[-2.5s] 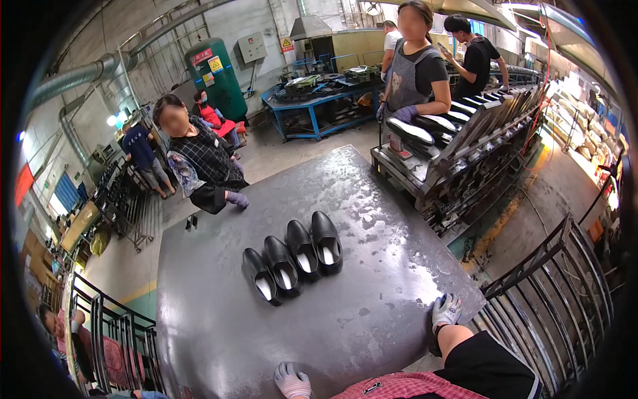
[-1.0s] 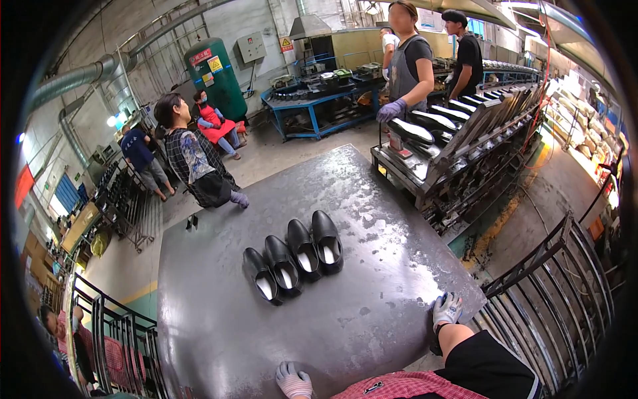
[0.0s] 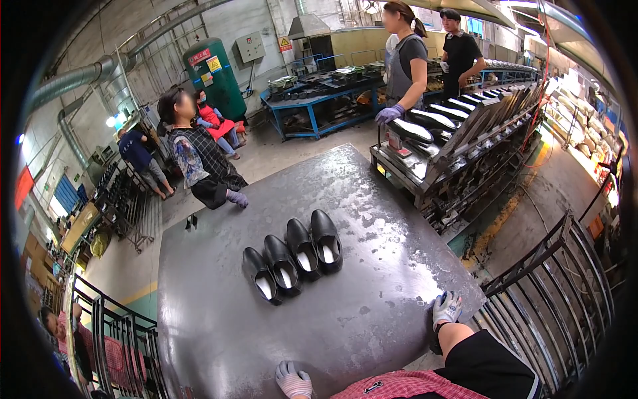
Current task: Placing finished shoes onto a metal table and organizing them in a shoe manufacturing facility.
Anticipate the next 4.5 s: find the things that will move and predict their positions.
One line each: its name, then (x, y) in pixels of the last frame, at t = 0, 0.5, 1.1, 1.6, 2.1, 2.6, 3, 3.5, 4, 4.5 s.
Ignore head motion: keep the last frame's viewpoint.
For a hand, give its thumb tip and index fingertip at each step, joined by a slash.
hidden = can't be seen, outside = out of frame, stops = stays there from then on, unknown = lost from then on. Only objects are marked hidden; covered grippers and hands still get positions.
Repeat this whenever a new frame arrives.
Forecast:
left hand: (302, 373)/(290, 364) (302, 372)/(290, 364) (302, 373)/(290, 364) (301, 375)/(289, 366) (306, 371)/(294, 365) (315, 377)/(297, 377) (316, 379)/(299, 377) (317, 379)/(300, 376) (315, 378)/(298, 377) (314, 374)/(300, 372)
right hand: (439, 298)/(448, 294) (439, 298)/(448, 294) (438, 299)/(448, 294) (437, 298)/(446, 292) (442, 293)/(452, 290) (444, 292)/(452, 286) (442, 293)/(452, 286) (415, 292)/(425, 286) (395, 279)/(406, 272) (378, 287)/(391, 279)

